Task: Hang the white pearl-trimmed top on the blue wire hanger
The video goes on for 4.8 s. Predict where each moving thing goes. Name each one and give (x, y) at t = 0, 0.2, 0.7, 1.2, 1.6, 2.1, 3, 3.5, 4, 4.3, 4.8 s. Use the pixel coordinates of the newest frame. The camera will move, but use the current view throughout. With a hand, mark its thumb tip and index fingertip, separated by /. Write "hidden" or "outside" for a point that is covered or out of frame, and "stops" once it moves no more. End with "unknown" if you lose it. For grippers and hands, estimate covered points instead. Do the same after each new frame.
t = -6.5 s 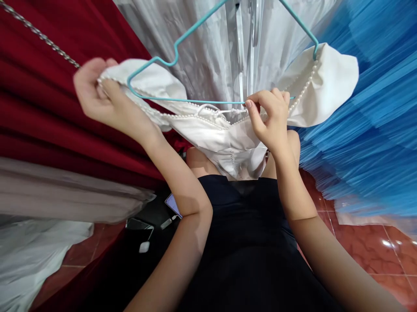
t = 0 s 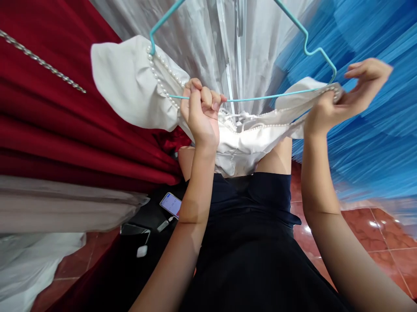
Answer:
blue wire hanger: (238, 100) (237, 101) (235, 103) (229, 101) (231, 103) (232, 104) (231, 104) stops
left hand: (194, 75)/(200, 89) (194, 83)/(198, 89) (194, 86)/(196, 90) (190, 86)/(192, 91) (188, 87)/(192, 89) (189, 86)/(189, 90) (185, 85)/(184, 88) (184, 85)/(182, 87) (184, 83)/(183, 89) (176, 74)/(187, 84) (175, 79)/(184, 85)
right hand: (328, 94)/(341, 86) (352, 69)/(367, 56) (327, 71)/(335, 60) (330, 40)/(344, 25) (337, 57)/(347, 52) (338, 83)/(348, 77) (316, 73)/(329, 68) (308, 80)/(325, 85) (316, 53)/(315, 52) (311, 43)/(307, 44) (317, 96)/(314, 88)

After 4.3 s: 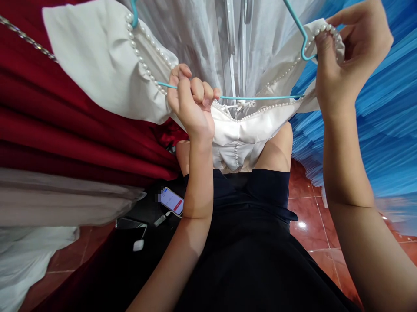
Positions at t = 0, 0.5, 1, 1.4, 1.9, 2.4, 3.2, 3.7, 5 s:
white pearl-trimmed top: (237, 133) (237, 134) (238, 143) (238, 143) (235, 147) (237, 146) (231, 137) (232, 139) (235, 140)
blue wire hanger: (231, 98) (232, 99) (230, 100) (230, 99) (228, 99) (233, 94) (235, 91) (239, 90) (213, 89)
left hand: (176, 62)/(188, 73) (175, 67)/(185, 74) (180, 75)/(182, 79) (181, 75)/(185, 79) (181, 72)/(191, 80) (191, 67)/(203, 82) (158, 53)/(138, 13) (167, 71)/(166, 40) (199, 84)/(211, 91)
right hand: (323, 33)/(318, 34) (324, 92)/(321, 83) (310, 132)/(318, 122) (303, 115)/(311, 109) (293, 48)/(293, 34) (230, 100)/(227, 95) (236, 89)/(243, 100) (240, 87)/(247, 99) (279, 71)/(310, 15)

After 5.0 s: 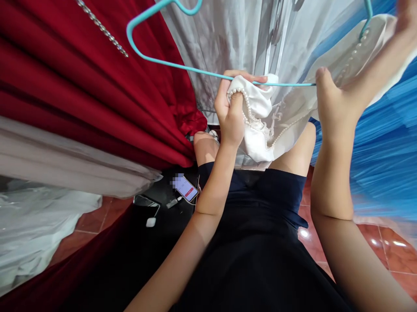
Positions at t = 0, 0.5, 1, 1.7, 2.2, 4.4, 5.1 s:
white pearl-trimmed top: (262, 137) (272, 138) (274, 142) (251, 146) (244, 150) (266, 139) (259, 145)
blue wire hanger: (251, 82) (253, 87) (257, 87) (276, 86) (300, 86) (280, 82) (271, 89)
left hand: (240, 76)/(247, 84) (240, 81)/(243, 84) (238, 84)/(244, 84) (224, 96)/(227, 89) (161, 60)/(167, 50) (259, 89)/(271, 90) (261, 93)/(267, 95)

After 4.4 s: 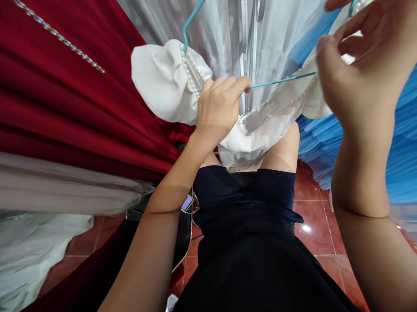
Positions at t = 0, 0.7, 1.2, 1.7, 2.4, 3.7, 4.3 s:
white pearl-trimmed top: (248, 140) (243, 147) (237, 138) (228, 131) (246, 139) (252, 142) (240, 139)
blue wire hanger: (255, 86) (247, 93) (246, 90) (230, 90) (220, 93) (231, 93) (236, 88)
left hand: (236, 93)/(248, 93) (238, 98)/(245, 99) (168, 53)/(166, 39) (141, 69)/(137, 36) (210, 92)/(226, 86) (207, 83)/(214, 87) (206, 86)/(216, 86)
right hand: outside/(339, 54) (247, 84)/(243, 99) (245, 82)/(241, 96) (235, 89)/(236, 97) (230, 93)/(235, 100) (338, 110)/(328, 108) (270, 91)/(266, 100)

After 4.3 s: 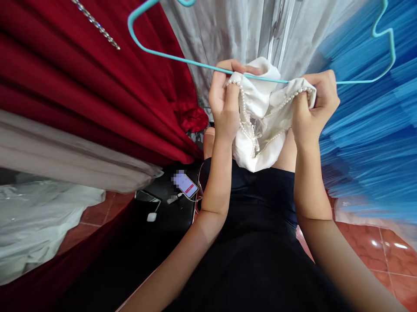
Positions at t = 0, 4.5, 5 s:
white pearl-trimmed top: (257, 134) hidden (267, 131)
blue wire hanger: (262, 78) (296, 80) (287, 82)
left hand: (232, 71)/(241, 74) (271, 76)/(276, 84) (273, 81)/(277, 88)

